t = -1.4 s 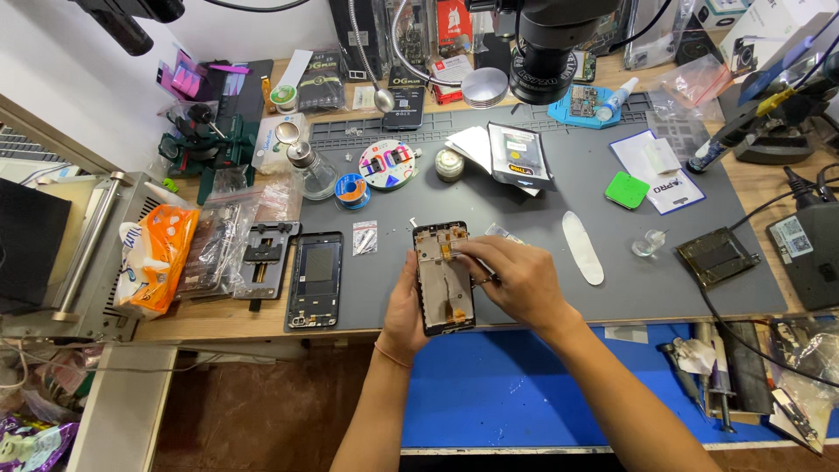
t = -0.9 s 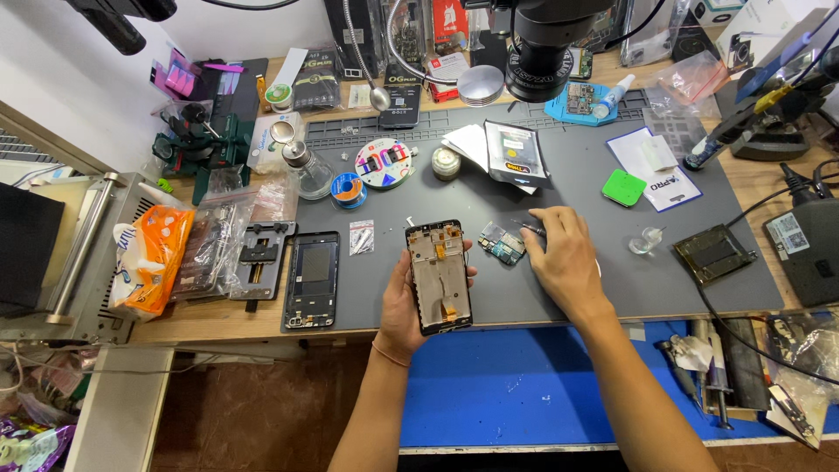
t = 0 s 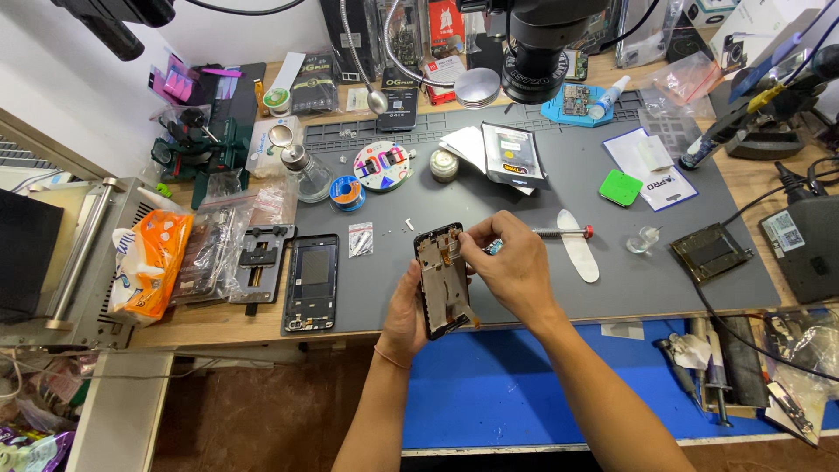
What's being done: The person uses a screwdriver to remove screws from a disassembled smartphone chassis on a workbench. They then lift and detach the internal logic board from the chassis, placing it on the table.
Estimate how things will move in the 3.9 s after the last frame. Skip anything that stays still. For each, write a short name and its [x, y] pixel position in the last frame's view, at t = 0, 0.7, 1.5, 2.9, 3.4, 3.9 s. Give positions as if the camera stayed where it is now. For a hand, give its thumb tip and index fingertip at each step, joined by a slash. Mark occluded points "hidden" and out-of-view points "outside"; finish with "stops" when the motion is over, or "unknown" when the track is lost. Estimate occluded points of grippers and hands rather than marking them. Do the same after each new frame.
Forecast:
smartphone chassis with orange flex cables: [443, 281] [442, 280] [443, 281] [432, 259] [415, 271] [420, 280]
left hand: [415, 259]/[452, 245] [412, 259]/[453, 247] [413, 260]/[442, 236] [412, 246]/[405, 224] [369, 269]/[398, 216] [388, 295]/[397, 227]
right hand: [458, 238]/[470, 242] [455, 242]/[459, 215] [453, 258]/[444, 249] [473, 296]/[479, 266] [462, 341]/[484, 269] [451, 339]/[476, 275]

